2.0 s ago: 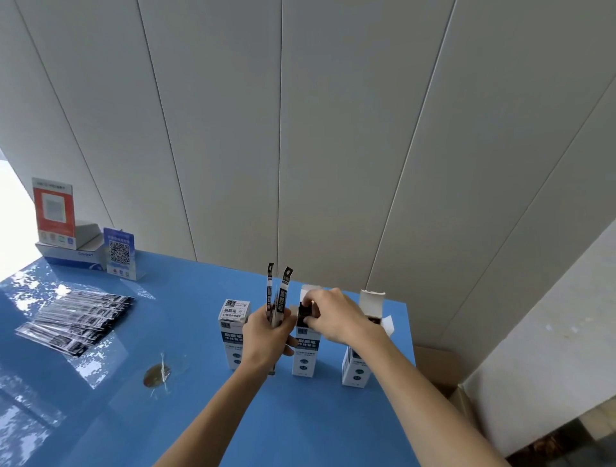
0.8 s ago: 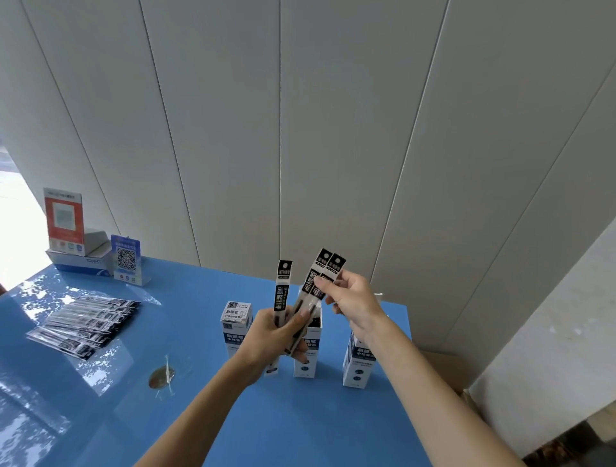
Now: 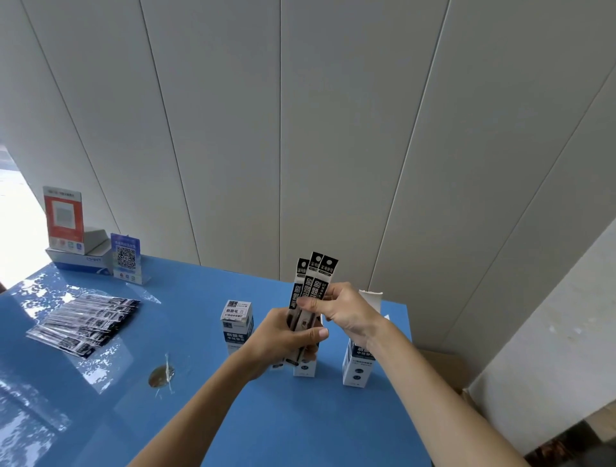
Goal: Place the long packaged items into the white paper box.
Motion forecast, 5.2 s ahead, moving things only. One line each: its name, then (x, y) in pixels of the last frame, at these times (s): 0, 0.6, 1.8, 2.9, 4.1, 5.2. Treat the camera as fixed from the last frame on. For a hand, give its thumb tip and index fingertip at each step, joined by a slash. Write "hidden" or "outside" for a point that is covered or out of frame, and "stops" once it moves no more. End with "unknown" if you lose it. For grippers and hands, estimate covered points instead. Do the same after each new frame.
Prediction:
small bunch of black-and-white pen refill packets: (306, 308) (335, 265) (305, 276) (310, 304) (306, 310) hidden
white paper refill box: (306, 358) (306, 358) (304, 345) stops
left hand: (327, 330)/(317, 333) (309, 326)/(297, 286) (307, 329)/(302, 307) stops
right hand: (298, 303)/(296, 301) (329, 260)/(353, 277) (294, 267)/(306, 277) (307, 303)/(311, 303) (306, 312)/(303, 300) (318, 318)/(310, 316)

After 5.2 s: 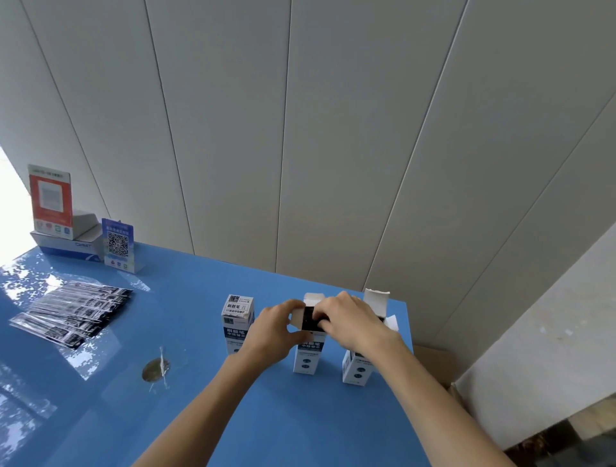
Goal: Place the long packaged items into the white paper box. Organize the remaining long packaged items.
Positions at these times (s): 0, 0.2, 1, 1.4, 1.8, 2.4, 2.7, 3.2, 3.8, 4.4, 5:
left hand: (311, 332)/(306, 304) (311, 329)/(305, 301) (297, 348)/(285, 310) outside/(229, 463) outside outside outside outside outside (38, 346)/(62, 315) (37, 343)/(59, 324)
right hand: (324, 317)/(315, 314) (331, 318)/(319, 321) (323, 329)/(323, 302) outside/(291, 417) outside outside outside outside outside/(49, 349) (65, 372)/(108, 352) (100, 319)/(114, 310)

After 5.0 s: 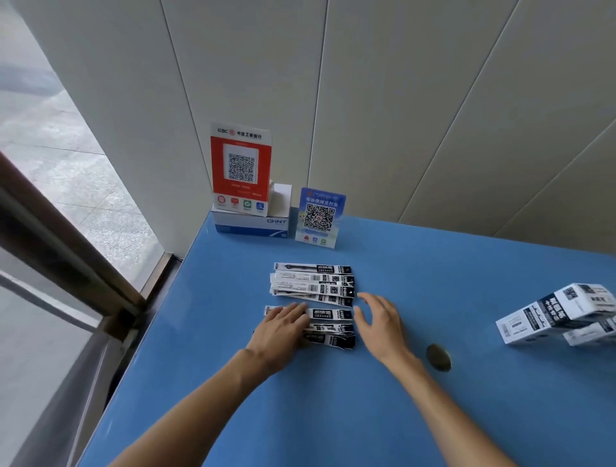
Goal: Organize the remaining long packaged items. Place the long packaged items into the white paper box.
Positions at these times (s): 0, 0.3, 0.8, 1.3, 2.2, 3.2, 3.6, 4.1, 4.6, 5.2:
thick bunch of black-and-white pen refill packets: (310, 327) (307, 334) (304, 328) (309, 370) outside outside outside outside outside outside
pair of black-and-white pen refill packets: (313, 293) (313, 293) (313, 291) (386, 330) outside outside outside outside outside outside
left hand: (299, 341)/(307, 318) (302, 334)/(301, 326) (291, 332)/(303, 314) (290, 380)/(306, 352) outside outside outside outside outside outside
right hand: (357, 309)/(359, 298) (341, 292)/(349, 271) (342, 302)/(346, 301) (412, 343)/(422, 350) outside outside outside outside outside outside

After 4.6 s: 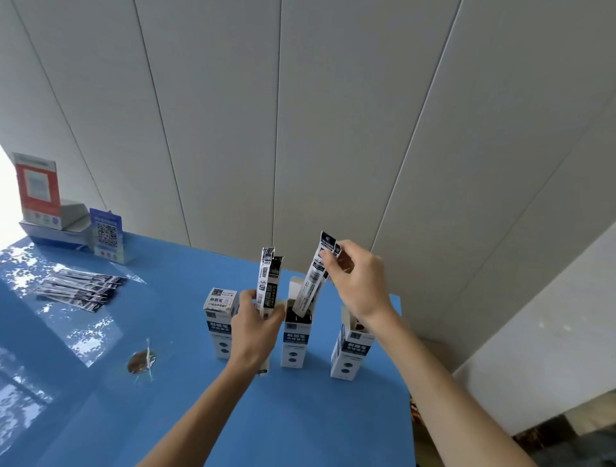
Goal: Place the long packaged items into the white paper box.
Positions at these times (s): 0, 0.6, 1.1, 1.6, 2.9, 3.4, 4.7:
pair of black-and-white pen refill packets: (316, 274) (315, 271) (322, 260) (310, 272) (315, 273) (305, 286) (297, 303)
right hand: (324, 250)/(329, 263) (323, 247)/(339, 277) (333, 235)/(323, 246) (313, 257)/(325, 271) (313, 264)/(325, 273) (302, 285)/(314, 287) (297, 299)/(291, 297)

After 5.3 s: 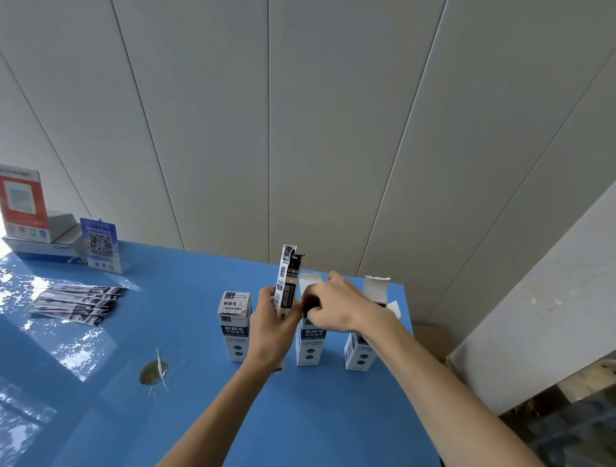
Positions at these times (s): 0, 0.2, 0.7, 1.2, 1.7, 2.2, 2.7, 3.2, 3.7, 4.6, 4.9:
white paper refill box: (310, 339) (310, 339) (310, 339) (310, 339) (302, 346) (300, 348) (301, 346) (300, 346) (302, 342) stops
thick bunch of black-and-white pen refill packets: (284, 299) (284, 300) (289, 301) (282, 306) (277, 310) (278, 310) (278, 308) (276, 306) stops
pair of black-and-white pen refill packets: (311, 302) (312, 302) (312, 302) (306, 305) (300, 313) (299, 311) hidden hidden hidden hidden hidden
left hand: (303, 301)/(289, 296) (301, 303)/(288, 295) (305, 303)/(291, 295) (295, 310)/(289, 301) (289, 315)/(284, 305) (291, 312)/(284, 305) (287, 315)/(284, 303) (289, 312)/(280, 301) (289, 307)/(278, 300) (299, 307)/(283, 305) (297, 306)/(280, 302)
right hand: (316, 309)/(303, 305) (322, 302)/(312, 288) (324, 302)/(314, 281) (319, 296)/(315, 284) (319, 308)/(313, 305) (311, 312)/(310, 307) (317, 323)/(299, 321) (314, 324)/(299, 309) (325, 317)/(317, 291) (313, 327)/(301, 308) (318, 309)/(320, 295)

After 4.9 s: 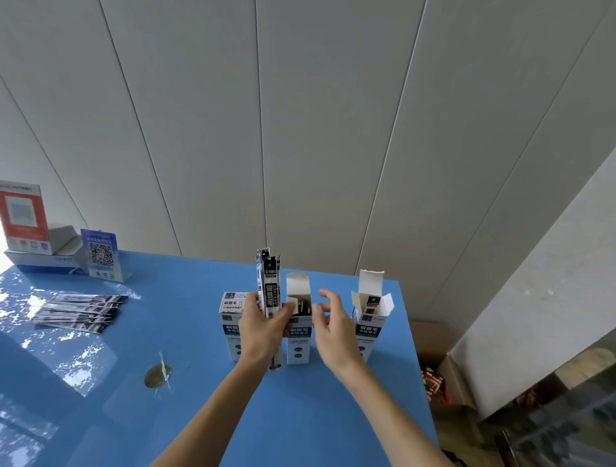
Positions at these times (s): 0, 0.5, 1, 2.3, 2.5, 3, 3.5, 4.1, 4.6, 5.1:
white paper refill box: (299, 335) (298, 336) (297, 335) (299, 319) stops
thick bunch of black-and-white pen refill packets: (270, 303) (269, 306) (269, 306) (306, 311) (326, 318) (332, 304) (348, 297) (363, 300) stops
pair of black-and-white pen refill packets: hidden hidden hidden (332, 303) (354, 318) (413, 272) (396, 273) hidden hidden hidden
white pen refill packets with QR code: hidden hidden hidden hidden hidden hidden hidden (385, 288) (382, 310) (384, 309)
left hand: (295, 302)/(278, 299) (291, 304)/(277, 304) (286, 304)/(276, 304) (324, 306)/(321, 313) (347, 313)/(347, 314) (348, 300)/(340, 304) (366, 293)/(353, 294) (391, 301)/(381, 299) (384, 296)/(386, 306) (382, 300)/(383, 305)
right hand: (314, 304)/(317, 290) (310, 303)/(301, 293) (305, 303)/(299, 295) (323, 293)/(331, 305) (351, 291)/(356, 308) (411, 262)/(411, 275) (387, 266)/(413, 285) (376, 282)/(373, 283) (387, 281)/(383, 285) (389, 288)/(389, 292)

